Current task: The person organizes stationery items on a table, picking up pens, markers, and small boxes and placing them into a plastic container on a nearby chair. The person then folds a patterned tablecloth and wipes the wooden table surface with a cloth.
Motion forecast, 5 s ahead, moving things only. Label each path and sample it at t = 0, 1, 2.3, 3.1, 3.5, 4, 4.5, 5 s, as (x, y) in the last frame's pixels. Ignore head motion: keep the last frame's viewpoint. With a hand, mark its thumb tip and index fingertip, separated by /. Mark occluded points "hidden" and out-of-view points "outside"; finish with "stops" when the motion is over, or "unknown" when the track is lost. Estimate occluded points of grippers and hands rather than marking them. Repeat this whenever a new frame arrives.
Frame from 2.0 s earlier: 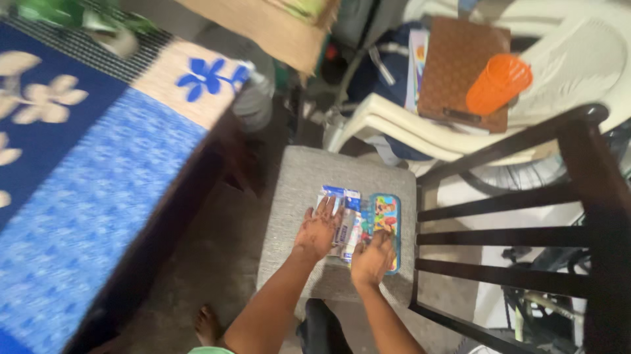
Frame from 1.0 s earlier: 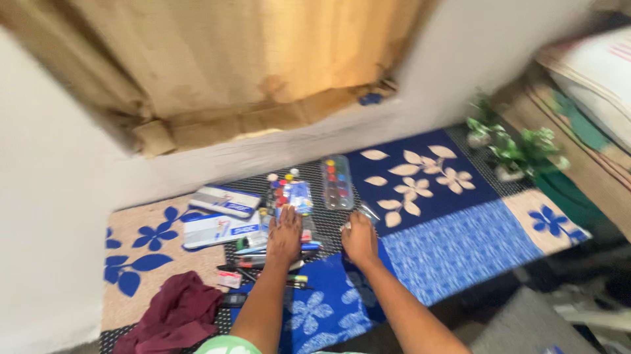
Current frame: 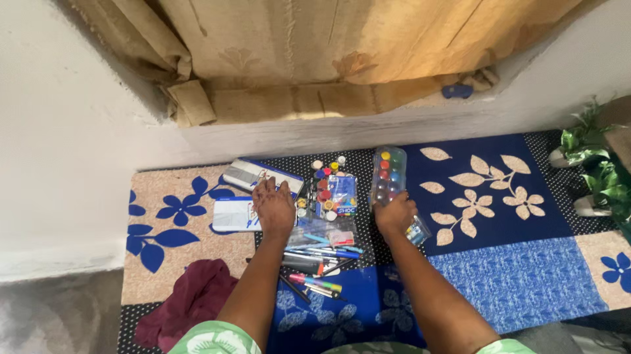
clear watercolor paint palette: (388, 177) (541, 334) outside outside outside stops
white and blue DOMS geometry box: (261, 179) (261, 179) (261, 179) (261, 179) (261, 179) (261, 179) (261, 179) (256, 199)
left hand: (289, 192)/(285, 185) (501, 316)/(494, 306) outside outside outside/(629, 345) (317, 246)/(324, 213) (244, 230)/(242, 203) (249, 235)/(243, 210)
right hand: (375, 205)/(402, 197) outside outside outside outside (370, 275)/(397, 248) (292, 220)/(301, 192) (271, 227)/(274, 186)

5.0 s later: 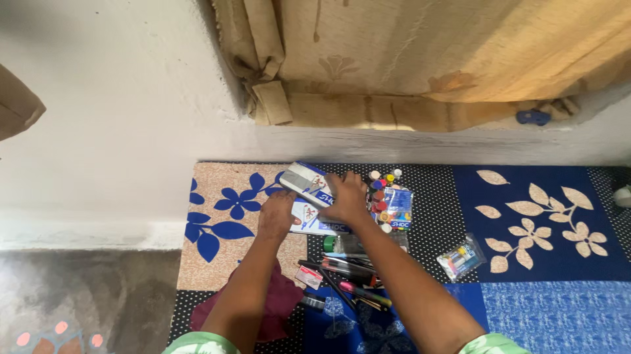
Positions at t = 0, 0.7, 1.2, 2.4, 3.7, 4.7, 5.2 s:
white and blue DOMS geometry box: (311, 187) (438, 227) outside outside hidden hidden hidden
white and blue DOMS geometry box: (311, 218) (311, 218) (311, 218) (311, 218) (311, 218) (308, 212) (400, 204)
left hand: (296, 221)/(294, 196) (408, 205)/(397, 199) outside/(583, 342) outside (292, 236)/(304, 215) (279, 203)/(274, 196) (365, 166)/(361, 157)
right hand: (321, 216)/(328, 177) (446, 268)/(480, 233) outside outside (405, 260)/(403, 247) (341, 214)/(351, 193) (434, 206)/(434, 203)

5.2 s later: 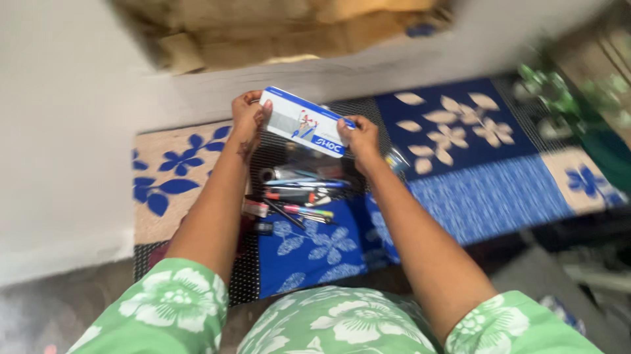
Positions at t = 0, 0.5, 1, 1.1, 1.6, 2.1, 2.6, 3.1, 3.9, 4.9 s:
white and blue DOMS geometry box: (306, 122) (509, 232) (564, 348) (564, 351) (559, 347) outside stops
short strip of paint pots: (301, 136) (301, 136) (301, 136) (301, 136) (301, 136) (301, 136) (301, 136) (301, 136) (329, 152) (418, 171)
left hand: (272, 99)/(268, 95) (485, 201)/(487, 190) (529, 339)/(531, 326) (525, 339)/(533, 327) (531, 316)/(537, 312) (575, 267)/(610, 256) (427, 161)/(454, 138) (290, 153)/(284, 133) (288, 163)/(282, 159) (396, 167)/(398, 157)
right hand: (339, 120)/(342, 120) (526, 265)/(519, 263) outside outside outside outside (470, 160)/(485, 144) (337, 149)/(340, 140) (329, 165)/(339, 162) (405, 178)/(409, 186)

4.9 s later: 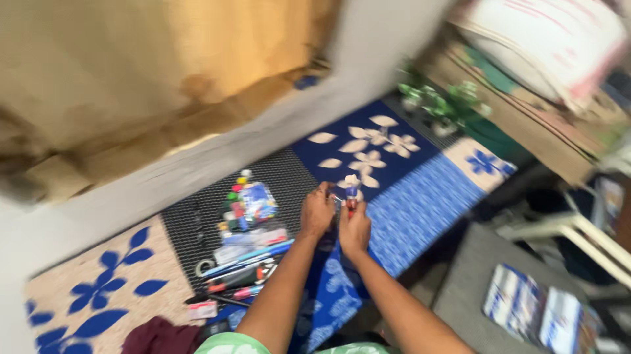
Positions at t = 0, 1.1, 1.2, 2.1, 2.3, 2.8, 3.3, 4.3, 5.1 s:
short strip of paint pots: (352, 195) (541, 297) (541, 293) (582, 316) stops
blue crayon packet: (258, 202) (258, 202) (258, 202) (258, 202) (258, 202) (265, 214) (271, 211) (492, 286) (538, 305)
left hand: (332, 196)/(330, 186) (522, 265)/(528, 258) (524, 265)/(529, 259) (436, 229)/(447, 212) (351, 221)/(355, 200) (256, 227)/(251, 218) (264, 216)/(256, 204) (492, 286)/(485, 269) (506, 266)/(516, 253)
right hand: (345, 203)/(352, 208) (527, 306)/(535, 306) (527, 302)/(532, 299) (458, 214)/(461, 210) (379, 214)/(383, 210) (282, 223)/(287, 217) (271, 213)/(276, 210) (491, 292)/(489, 288) (533, 296)/(551, 296)

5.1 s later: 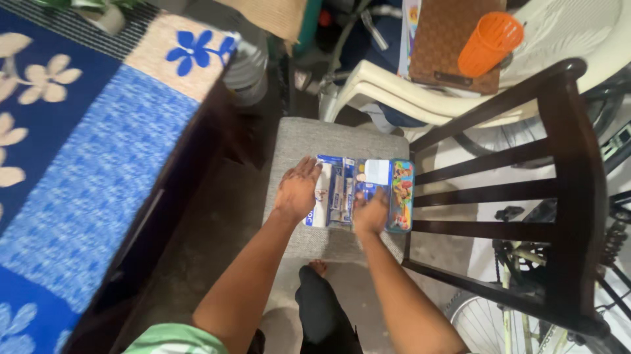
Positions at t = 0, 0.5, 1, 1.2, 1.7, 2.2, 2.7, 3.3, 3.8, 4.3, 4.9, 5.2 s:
blue crayon packet: (372, 200) (391, 204) stops
clear plastic ruler: hidden hidden outside outside outside (72, 238) (348, 216) (345, 177) hidden hidden hidden hidden
left hand: (308, 186)/(318, 164) (141, 174)/(137, 131) outside outside outside (91, 246)/(95, 246) (252, 226)/(254, 203) (294, 174)/(304, 156) (259, 171)/(267, 141) outside outside outside
right hand: (360, 196)/(379, 187) (167, 166)/(160, 129) outside outside outside (95, 246)/(109, 240) (333, 234)/(344, 224) (344, 196)/(352, 188) (307, 180)/(317, 164) (9, 251)/outside outside outside

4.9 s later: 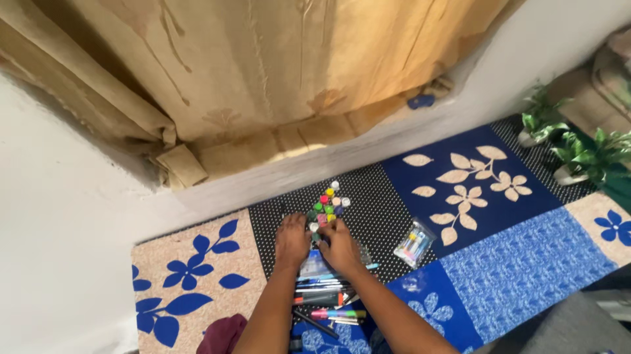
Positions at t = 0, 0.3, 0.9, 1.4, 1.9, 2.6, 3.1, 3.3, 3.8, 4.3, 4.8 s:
bunch of colorful paint pots: (327, 206) (323, 202) (333, 195) (490, 231) outside outside outside outside stops
clear plastic stationery packet: (315, 264) (315, 264) (315, 264) (315, 264) (315, 264) (315, 264) (315, 264) (315, 264) (315, 264) (315, 264) (346, 264)
left hand: (310, 235)/(305, 221) (315, 221)/(311, 205) (327, 209)/(316, 207) (452, 245)/(447, 224) outside outside outside outside (522, 250)/(559, 230) (335, 272)/(329, 248) (341, 267)/(334, 253)
right hand: (321, 245)/(320, 233) (352, 239)/(357, 233) (328, 207)/(326, 211) (461, 222)/(464, 227) outside outside outside outside (570, 272)/(592, 262) (375, 268)/(370, 253) (364, 265)/(355, 249)

